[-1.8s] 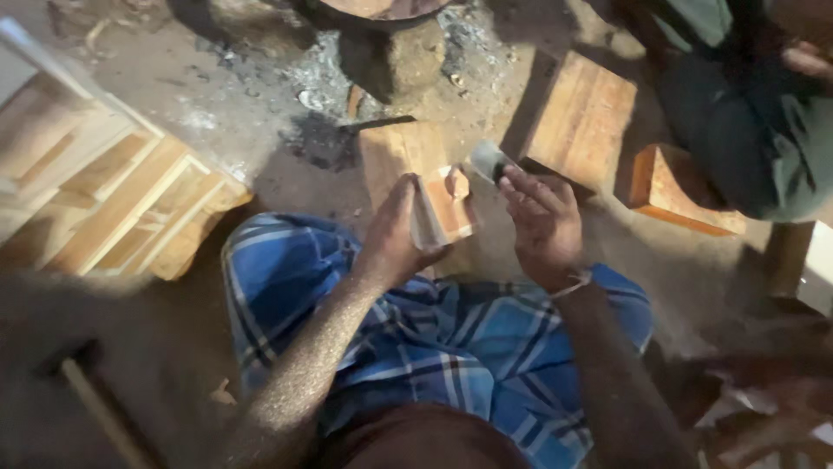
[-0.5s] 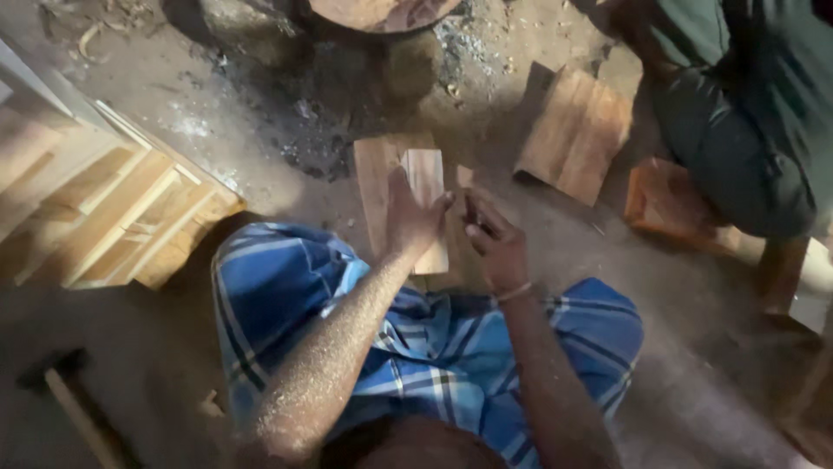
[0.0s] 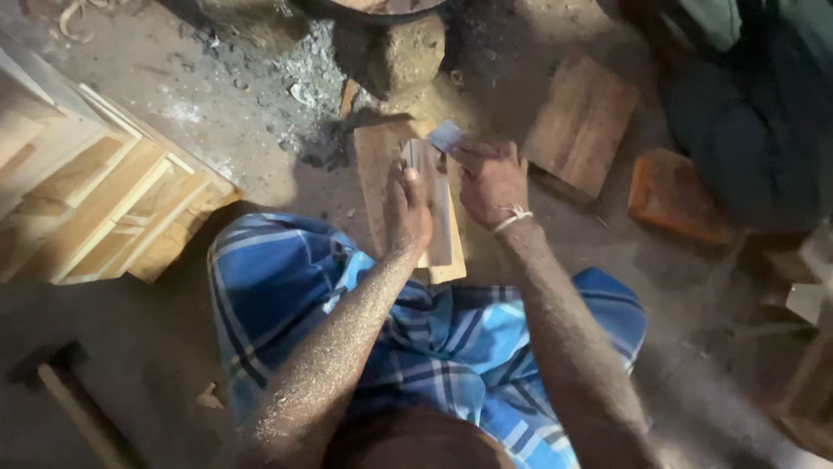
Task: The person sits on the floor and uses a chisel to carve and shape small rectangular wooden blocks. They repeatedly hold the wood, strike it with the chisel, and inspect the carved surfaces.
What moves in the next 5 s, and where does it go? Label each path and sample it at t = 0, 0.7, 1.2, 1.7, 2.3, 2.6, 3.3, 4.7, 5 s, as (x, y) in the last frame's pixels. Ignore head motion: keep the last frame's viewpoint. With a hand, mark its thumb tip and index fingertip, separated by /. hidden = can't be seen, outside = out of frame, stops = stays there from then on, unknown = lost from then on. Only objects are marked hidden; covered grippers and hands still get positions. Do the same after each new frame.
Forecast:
putty knife with dark handle: (454, 141) (535, 282) (445, 190) (450, 185) (525, 276) (536, 274) (482, 216) (524, 263) (502, 235)
pale wooden block with orange grain: (432, 202) (450, 215) (424, 213) (426, 220) (437, 208) (455, 228) (429, 246) (425, 231) (433, 225)
left hand: (412, 169)/(401, 156) (440, 218)/(472, 193) (392, 244)/(404, 197) (389, 244)/(399, 200) (456, 174)/(429, 154) (459, 231)/(400, 148) (421, 288)/(380, 212) (389, 240)/(419, 196) (394, 223)/(437, 191)
right hand: (466, 175)/(459, 158) (525, 304)/(532, 272) (457, 210)/(452, 185) (471, 217)/(456, 199) (521, 302)/(526, 280) (530, 300)/(536, 278) (487, 259)/(480, 233) (528, 294)/(529, 262) (510, 268)/(508, 241)

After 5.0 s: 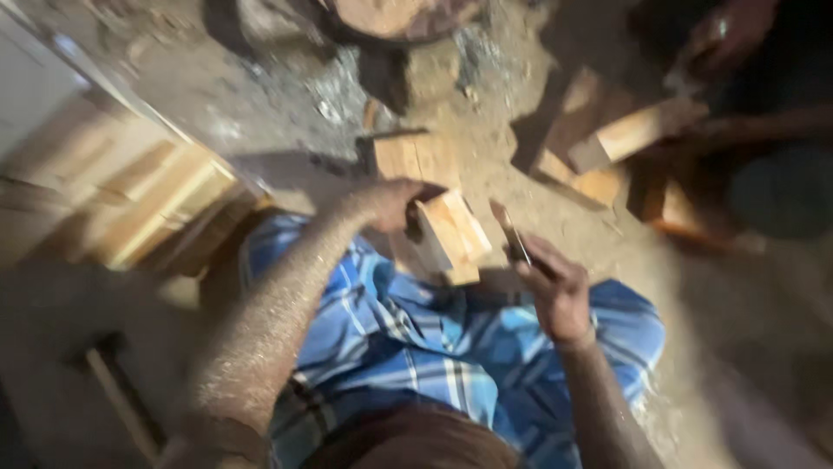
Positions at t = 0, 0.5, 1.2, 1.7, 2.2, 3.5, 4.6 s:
putty knife with dark handle: (514, 240) (469, 201) (555, 288) (503, 241) (488, 173) (466, 190) (487, 139)
pale wooden block with orange grain: (449, 232) (448, 235) (443, 231) (436, 217) (441, 217) (440, 218) (447, 227)
left hand: (412, 230)/(452, 200) (405, 232)/(439, 200) (445, 282)/(414, 198) (434, 215)/(424, 205) (438, 214)/(417, 205) (433, 217)/(418, 222) (436, 229)/(423, 233)
right hand: (522, 271)/(520, 245) (501, 232)/(480, 214) (559, 313)/(563, 288) (505, 262)/(505, 233) (495, 209)/(483, 190) (495, 224)/(476, 200) (530, 136)/(497, 126)

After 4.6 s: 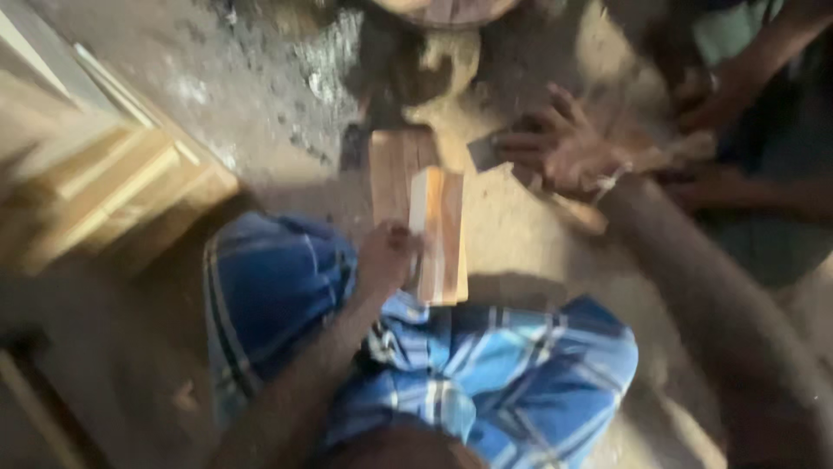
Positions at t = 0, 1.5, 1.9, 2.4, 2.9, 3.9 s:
putty knife with dark handle: (496, 150) (541, 277) (520, 281) (522, 49) outside (439, 282)
pale wooden block with orange grain: (437, 234) (484, 250) (447, 241) (440, 247) (447, 249) (447, 232)
left hand: (426, 237)/(409, 237) (453, 281)/(445, 236) (437, 261)/(407, 221) (424, 260)/(417, 217) (442, 237)/(429, 213) (428, 219)/(423, 213)
right hand: (542, 154)/(509, 137) (505, 289)/(501, 279) (473, 283)/(470, 283) (533, 86)/(535, 56) outside (445, 313)/(440, 287)

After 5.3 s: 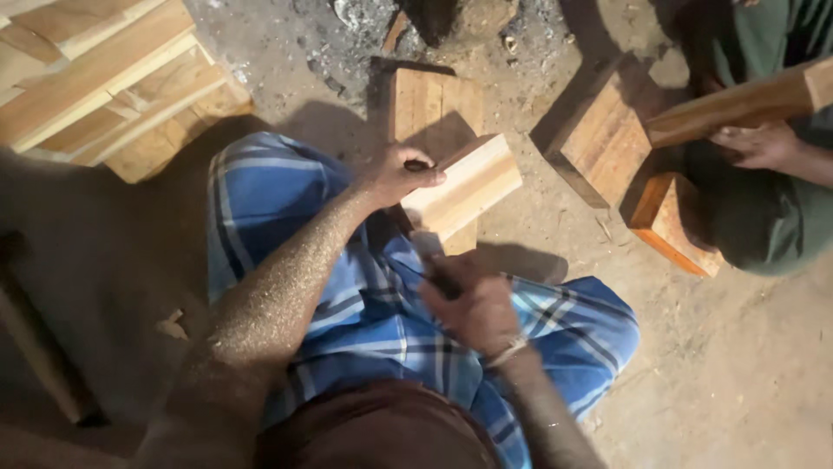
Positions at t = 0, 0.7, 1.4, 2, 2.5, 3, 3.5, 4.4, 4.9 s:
putty knife with dark handle: (436, 266) (596, 324) hidden hidden (650, 196) outside (474, 21) (458, 199) (524, 176)
pale wooden block with orange grain: (462, 186) (626, 319) hidden hidden hidden hidden hidden (644, 449) (644, 449)
long two-tone wooden block: hidden hidden hidden hidden (416, 87) (456, 182) (468, 189) (466, 179) (459, 179)
left hand: (448, 178)/(438, 170) (536, 262)/(554, 254) (490, 273)/(497, 256) outside (354, 83)/(279, 4) (403, 191)/(381, 181) (394, 189)/(390, 198) (394, 169)/(394, 172) (388, 170)/(383, 171)
right hand: (424, 292)/(434, 265) (583, 340)/(560, 298) unknown

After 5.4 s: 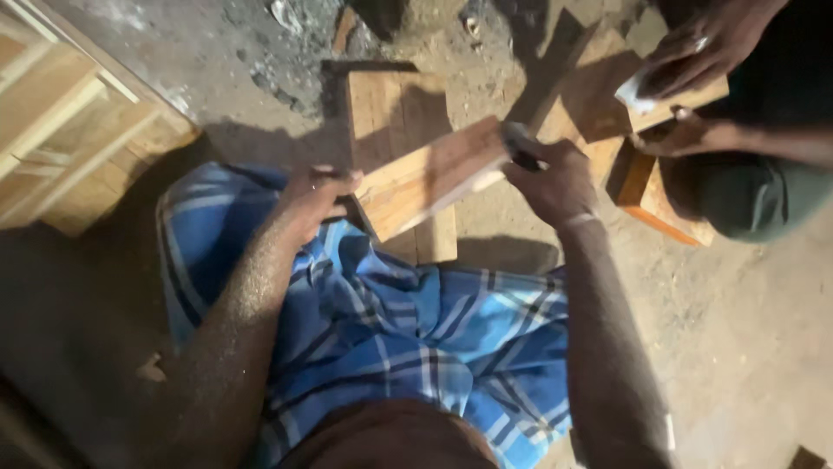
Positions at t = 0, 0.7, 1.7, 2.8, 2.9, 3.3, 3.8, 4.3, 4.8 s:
putty knife with dark handle: (521, 150) (418, 199) (428, 227) (413, 235) (413, 249) (431, 215) (454, 168) (480, 117) (449, 78)
long two-tone wooden block: (433, 176) (437, 172) (437, 172) (437, 172) (432, 170) (417, 139) (416, 138) (414, 167) (412, 168)
left hand: (357, 177)/(353, 175) (356, 160)/(361, 165) (380, 165)/(369, 162) (382, 164)/(377, 148) (376, 157)/(367, 159) (416, 178)/(382, 130) (456, 188)/(415, 130) (408, 172)/(381, 145) (403, 159)/(385, 136)
right hand: (504, 170)/(511, 152) (406, 219)/(413, 213) (420, 257)/(431, 224) (409, 257)/(421, 245) (409, 263)/(416, 243) (516, 168)/(510, 160) outside (478, 154)/(480, 110) (453, 110)/(445, 80)

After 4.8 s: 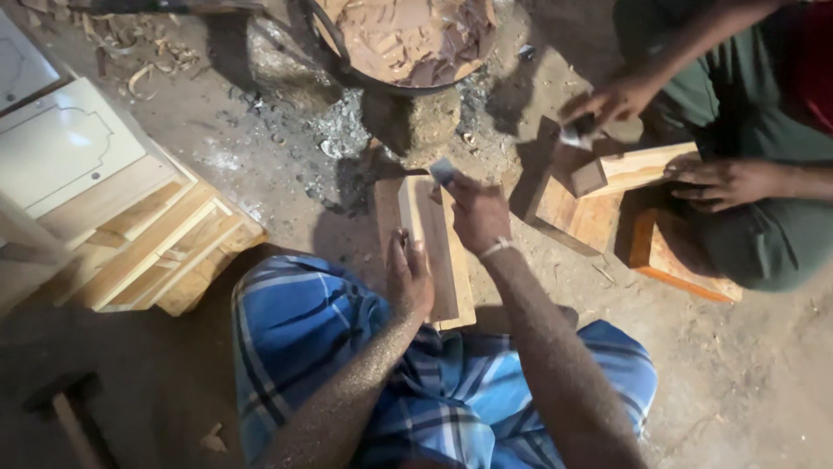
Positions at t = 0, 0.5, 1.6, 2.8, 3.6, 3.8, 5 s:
putty knife with dark handle: (449, 177) (475, 327) (459, 195) (443, 88) (470, 194) (509, 265) (556, 309)
long two-tone wooden block: (428, 248) (423, 245) (435, 251) (464, 250) (445, 237) (440, 236) (499, 242)
left hand: (420, 241)/(405, 225) (438, 235)/(400, 215) (392, 270)/(415, 226) (453, 287)/(428, 217) (441, 277)/(397, 200) (444, 277)/(399, 201) (502, 254)/(499, 223)
right hand: (456, 200)/(446, 179) (493, 363)/(488, 344) (477, 221)/(461, 206) (466, 84)/(456, 86) (512, 237)/(474, 207) (548, 306)/(511, 268) (566, 318)/(557, 302)

